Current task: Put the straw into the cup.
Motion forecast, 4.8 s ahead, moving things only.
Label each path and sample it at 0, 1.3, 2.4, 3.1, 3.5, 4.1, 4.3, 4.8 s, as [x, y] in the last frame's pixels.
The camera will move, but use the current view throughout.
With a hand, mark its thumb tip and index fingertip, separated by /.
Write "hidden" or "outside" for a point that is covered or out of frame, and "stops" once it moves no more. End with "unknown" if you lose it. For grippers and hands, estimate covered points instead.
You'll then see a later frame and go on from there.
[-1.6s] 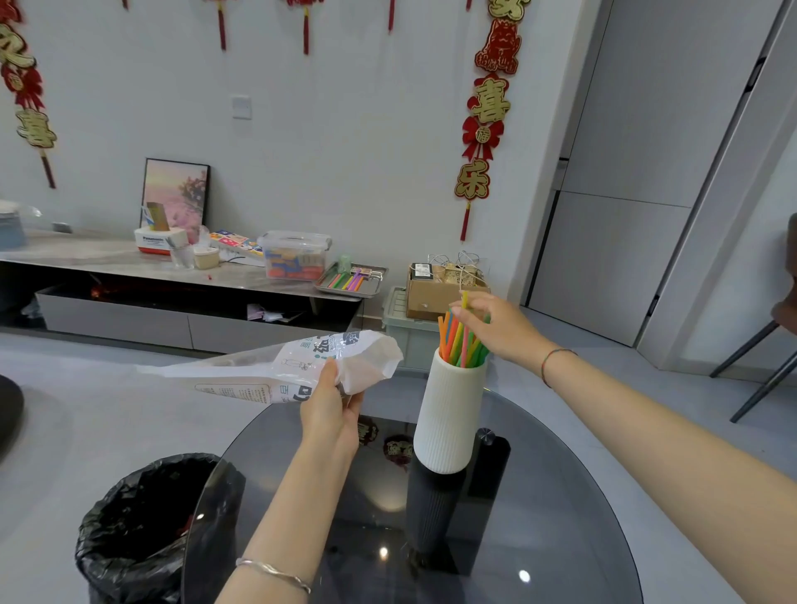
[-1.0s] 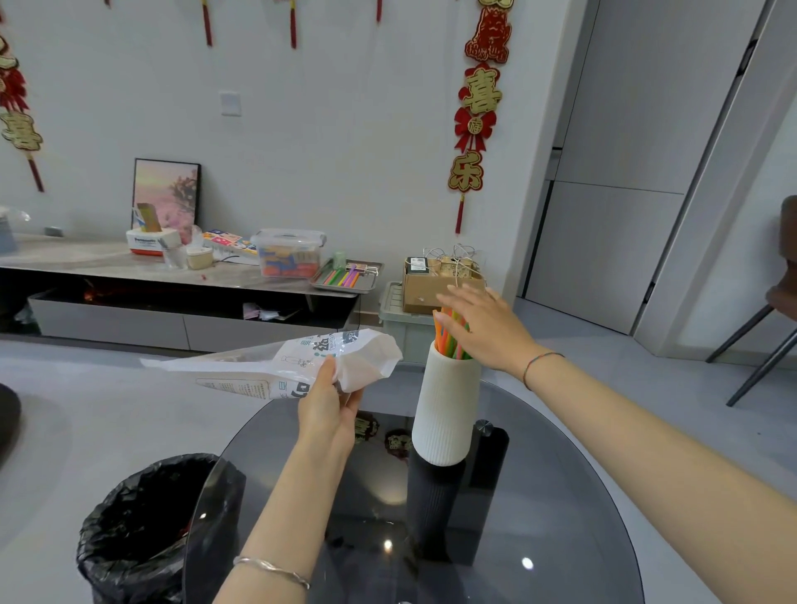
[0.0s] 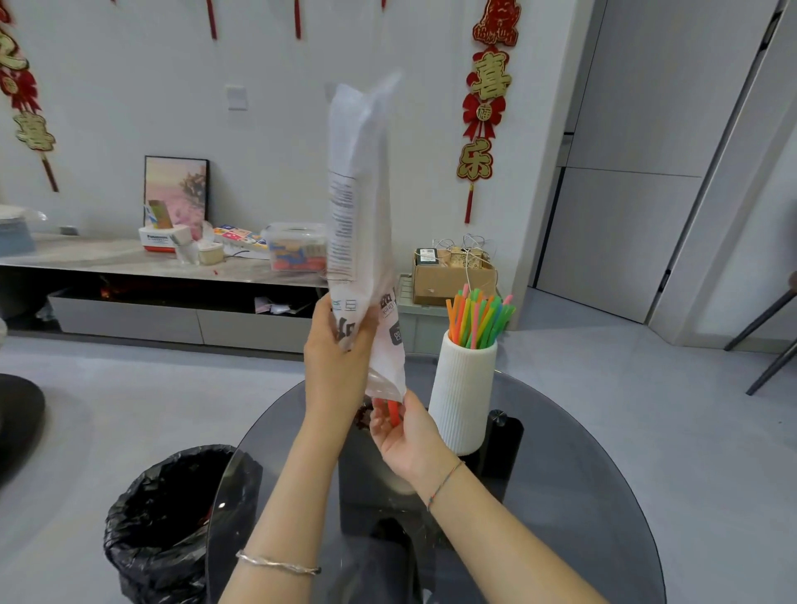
white plastic straw package: [364, 243] [245, 325] [306, 352] [307, 352] [307, 352] [319, 336] [356, 324] [355, 359]
bunch of red straws: [392, 408] [400, 356] [509, 247] [502, 252] [478, 330] stops
single orange straw: hidden hidden hidden hidden hidden hidden [322, 300] [325, 320]
left hand: [372, 308]/[357, 286] [313, 330]/[306, 332] [347, 339]/[350, 336] [348, 341]/[345, 339] [350, 343]/[346, 341] [361, 333]/[371, 332] [393, 337]/[381, 327] [369, 372]/[333, 357]
right hand: [386, 386]/[374, 392] [433, 335]/[423, 342] [506, 200]/[502, 236] [490, 214]/[496, 255] [460, 268]/[468, 269] [460, 279]/[451, 271] [475, 333]/[450, 351] [454, 407]/[428, 423]

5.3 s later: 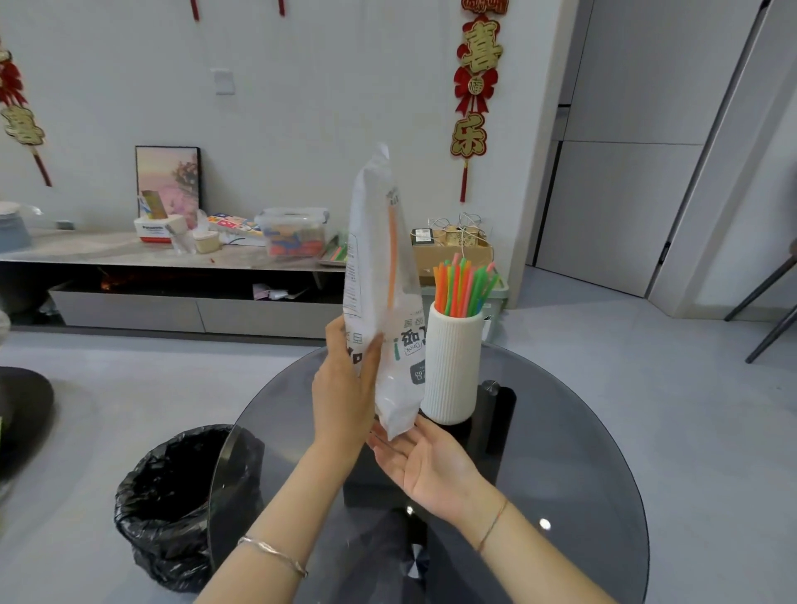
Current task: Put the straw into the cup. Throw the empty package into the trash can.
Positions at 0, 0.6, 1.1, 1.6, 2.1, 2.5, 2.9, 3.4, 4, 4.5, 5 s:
white plastic straw package: [384, 296] [322, 344] [321, 339] [322, 342] [295, 340] [295, 334] [299, 329] [316, 301] [341, 349] [373, 427] [363, 384]
single orange straw: [392, 259] [297, 334] [339, 345] [362, 357] [511, 227] [469, 239] [442, 291] hidden hidden hidden hidden
left hand: [378, 334]/[357, 320] [321, 353]/[349, 371] [331, 350]/[356, 366] [329, 353]/[346, 355] [302, 351]/[315, 350] [303, 345]/[321, 345] [306, 335]/[324, 332] [336, 329]/[335, 317] [296, 326]/[313, 329] [363, 416]/[371, 396] [338, 398]/[353, 378]
right hand: [402, 409]/[371, 414] [416, 391]/[413, 390] [418, 378]/[432, 358] [429, 370]/[431, 367] [606, 140]/[597, 140] [496, 146]/[492, 141] [452, 277]/[446, 258] [419, 363]/[401, 363] [437, 376]/[423, 374] [406, 395]/[396, 386] [395, 419]/[388, 386]

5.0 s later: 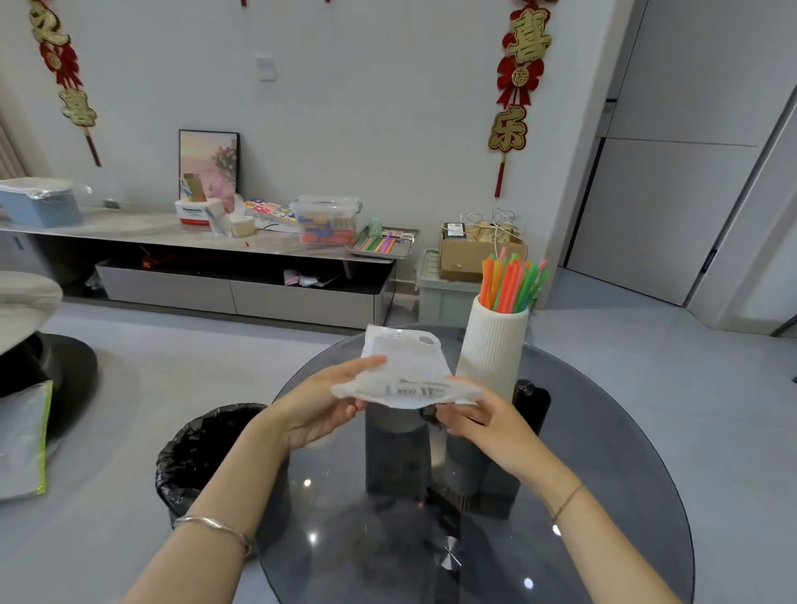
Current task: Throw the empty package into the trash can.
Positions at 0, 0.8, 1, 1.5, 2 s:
white plastic straw package: [406, 374] [412, 343] [349, 335] [214, 432] [224, 449]
left hand: [382, 385]/[395, 367] [389, 366]/[379, 353] [319, 355]/[319, 349] [190, 461]/[188, 459] [207, 466]/[184, 484]
right hand: [437, 411]/[432, 377] [450, 378]/[458, 372] [403, 379]/[404, 374] [309, 413]/[312, 400] [311, 416]/[311, 406]

